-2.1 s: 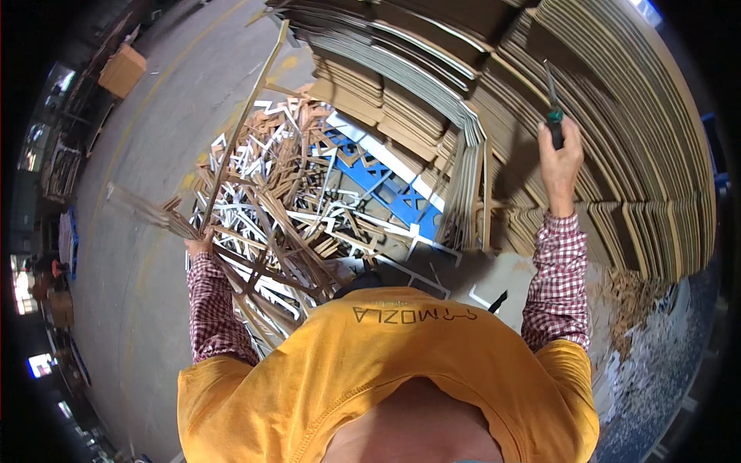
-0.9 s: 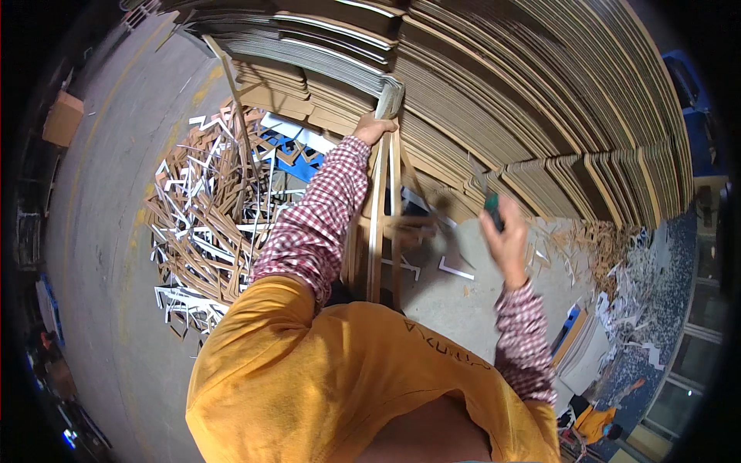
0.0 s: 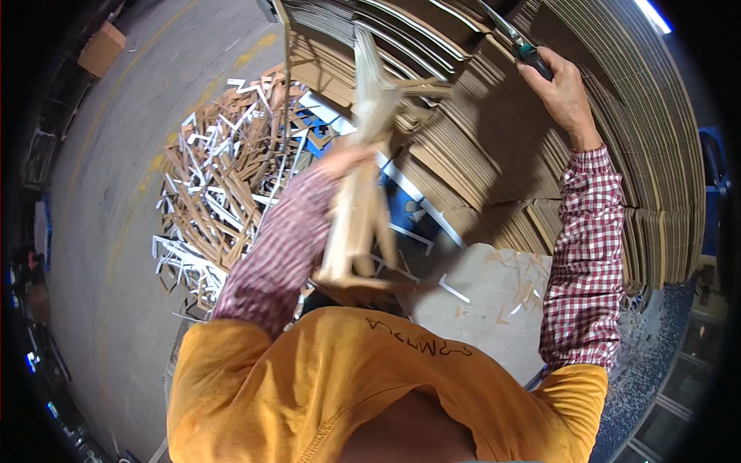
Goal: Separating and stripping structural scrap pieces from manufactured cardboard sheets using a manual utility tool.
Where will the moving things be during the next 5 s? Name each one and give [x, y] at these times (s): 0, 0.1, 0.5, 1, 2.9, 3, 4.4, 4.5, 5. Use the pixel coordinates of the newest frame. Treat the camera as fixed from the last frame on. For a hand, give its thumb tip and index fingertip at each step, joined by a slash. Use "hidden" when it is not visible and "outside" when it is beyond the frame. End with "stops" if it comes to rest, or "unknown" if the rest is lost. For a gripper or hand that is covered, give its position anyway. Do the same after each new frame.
green-handled pliers: [521, 46] [509, 36] [506, 32] [455, 100] [451, 75] [452, 72] [348, 150] [349, 153] [438, 138]
thick bundle of cardboard strips: [362, 168] [321, 171] [170, 282] [188, 276] hidden hidden hidden hidden hidden
bunch of thin cardboard strips: hidden hidden hidden hidden [366, 16] [366, 16] [356, 58] [353, 58] [375, 49]
left hand: [377, 149]/[379, 143] [333, 161]/[339, 150] [158, 277]/[165, 270] [151, 210]/[138, 216] unknown
right hand: [516, 61]/[524, 56] [511, 60]/[520, 53] [508, 53]/[520, 57] [454, 110]/[445, 108] [443, 81]/[434, 87] [443, 74]/[435, 82] [358, 150]/[365, 156] [347, 160]/[349, 172] [426, 143]/[420, 149]

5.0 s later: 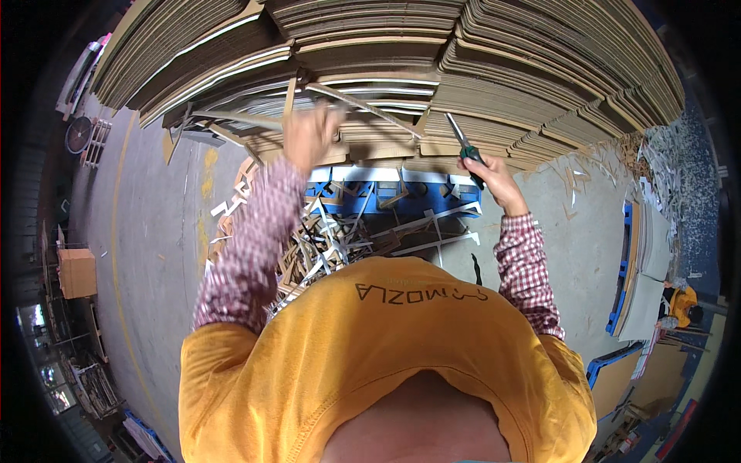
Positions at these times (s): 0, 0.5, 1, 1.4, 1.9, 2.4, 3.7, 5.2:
green-handled pliers: [467, 148] [406, 206] [435, 118] [417, 192] [406, 184] [433, 126] [391, 200] [328, 189]
bunch of thin cardboard strips: [362, 109] [347, 134] [357, 117] [340, 131] [338, 131] [336, 130] [350, 126] hidden
left hand: [332, 117]/[320, 123] [350, 170]/[359, 127] [351, 148]/[345, 148] [354, 161]/[363, 143] [362, 146]/[374, 118] [364, 149]/[368, 130] [367, 119]/[332, 121] [256, 144]/[253, 124]
right hand: [464, 160]/[458, 165] [412, 214]/[410, 213] [430, 127]/[434, 142] [417, 200]/[418, 207] [401, 181]/[405, 189] [421, 139]/[422, 150] [390, 210]/[398, 221] [327, 194]/[334, 199]

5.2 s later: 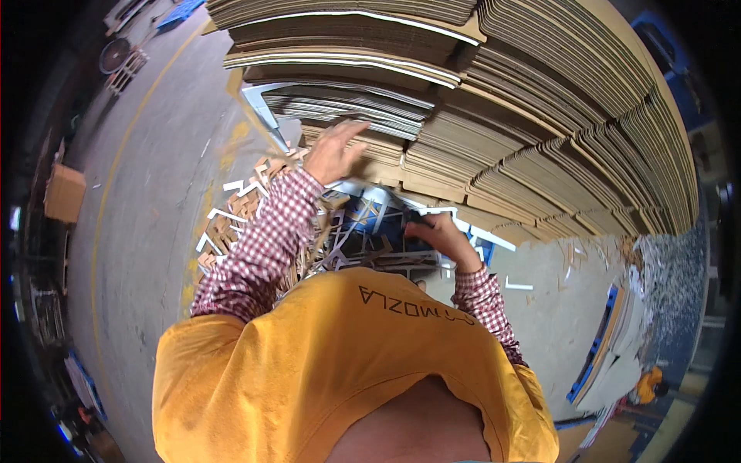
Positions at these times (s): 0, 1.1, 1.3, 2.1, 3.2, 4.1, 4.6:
green-handled pliers: [411, 215] [464, 159] [487, 157] [462, 152] [447, 122] [400, 214] [409, 167]
angled cardboard strip: hidden [433, 107] [428, 100] [322, 141] hidden hidden hidden
L-shaped cardboard strip: hidden hidden hidden [416, 71] [399, 121] hidden hidden
short angled cardboard strip: hidden hidden hidden hidden [406, 72] [406, 72] [408, 108]
left hand: [364, 144]/[363, 122] [397, 110]/[419, 75] [409, 110]/[419, 97] [359, 154]/[343, 148] [358, 124]/[356, 106] [375, 114]/[380, 102] [386, 122]/[387, 97]
right hand: [411, 220]/[411, 225] [465, 167]/[457, 177] [479, 168]/[471, 176] [455, 166]/[451, 178] [447, 117]/[436, 130] [403, 211]/[403, 205] [406, 182]/[406, 194]

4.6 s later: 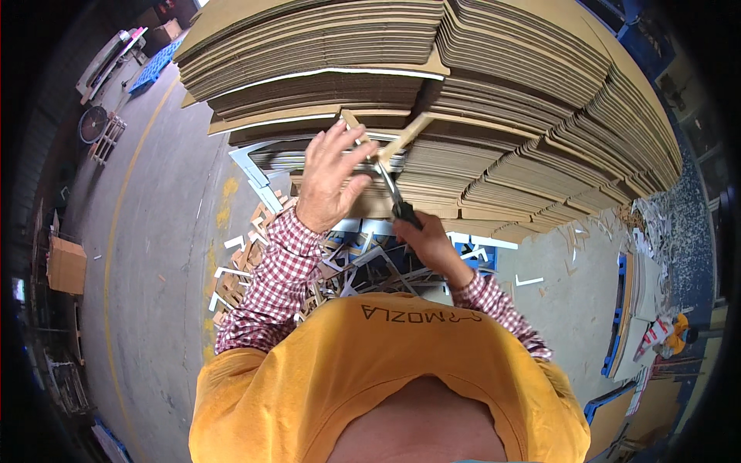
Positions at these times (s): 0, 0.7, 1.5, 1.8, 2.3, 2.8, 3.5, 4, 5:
green-handled pliers: [399, 205] [426, 202] [404, 259] [428, 187] [418, 207] [393, 266] [415, 210] [381, 273] [409, 177]
long cardboard edge strip: [353, 71] [366, 142] hidden hidden hidden hidden hidden hidden hidden
bunch of L-shaped cardboard strips: hidden hidden [321, 180] [271, 197] [270, 207] [268, 211] hidden hidden hidden
left hand: [369, 172]/[365, 147] [350, 109]/[343, 71] [365, 195]/[364, 170] [354, 213]/[351, 211] [343, 216]/[340, 206] [349, 214]/[347, 200] [347, 222]/[346, 210] [356, 209]/[355, 196] [355, 206]/[354, 197]
right hand: [400, 220]/[402, 230] [421, 217]/[418, 220] [399, 257]/[401, 260] [421, 206]/[429, 224] [412, 224]/[416, 232] [392, 268]/[396, 270] [408, 225]/[415, 239] [377, 273]/[384, 279] [402, 188]/[401, 201]

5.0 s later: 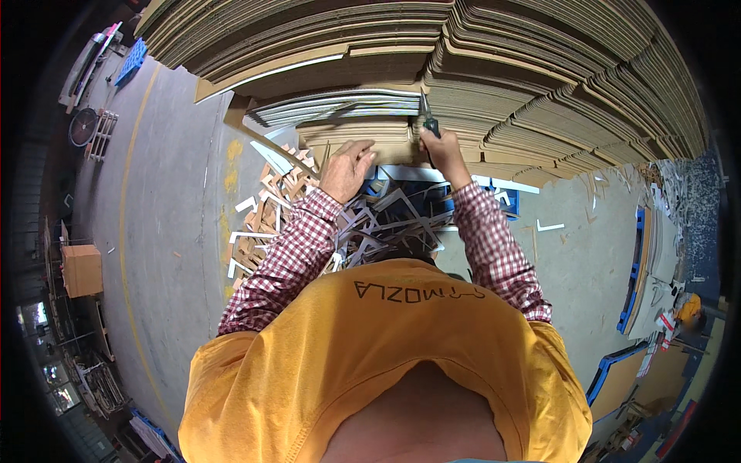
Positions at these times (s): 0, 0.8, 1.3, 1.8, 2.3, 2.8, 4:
green-handled pliers: [428, 122] [423, 170] [435, 134] [431, 160] [403, 216] [421, 172] [418, 138]
bunch of L-shaped cardboard strips: [278, 148] [281, 162] [275, 163] [272, 162] [290, 151] hidden hidden
left hand: [372, 157]/[370, 147] [371, 158]/[369, 137] [357, 181]/[352, 172] [364, 166]/[358, 162] [364, 177]/[355, 179] [363, 166]/[360, 145] [326, 137]/[329, 141]
right hand: [422, 133]/[421, 147] [412, 176]/[416, 180] [426, 148]/[433, 163] [424, 172]/[427, 182] [401, 217]/[410, 224] [409, 172]/[413, 185] [417, 157]/[418, 158]

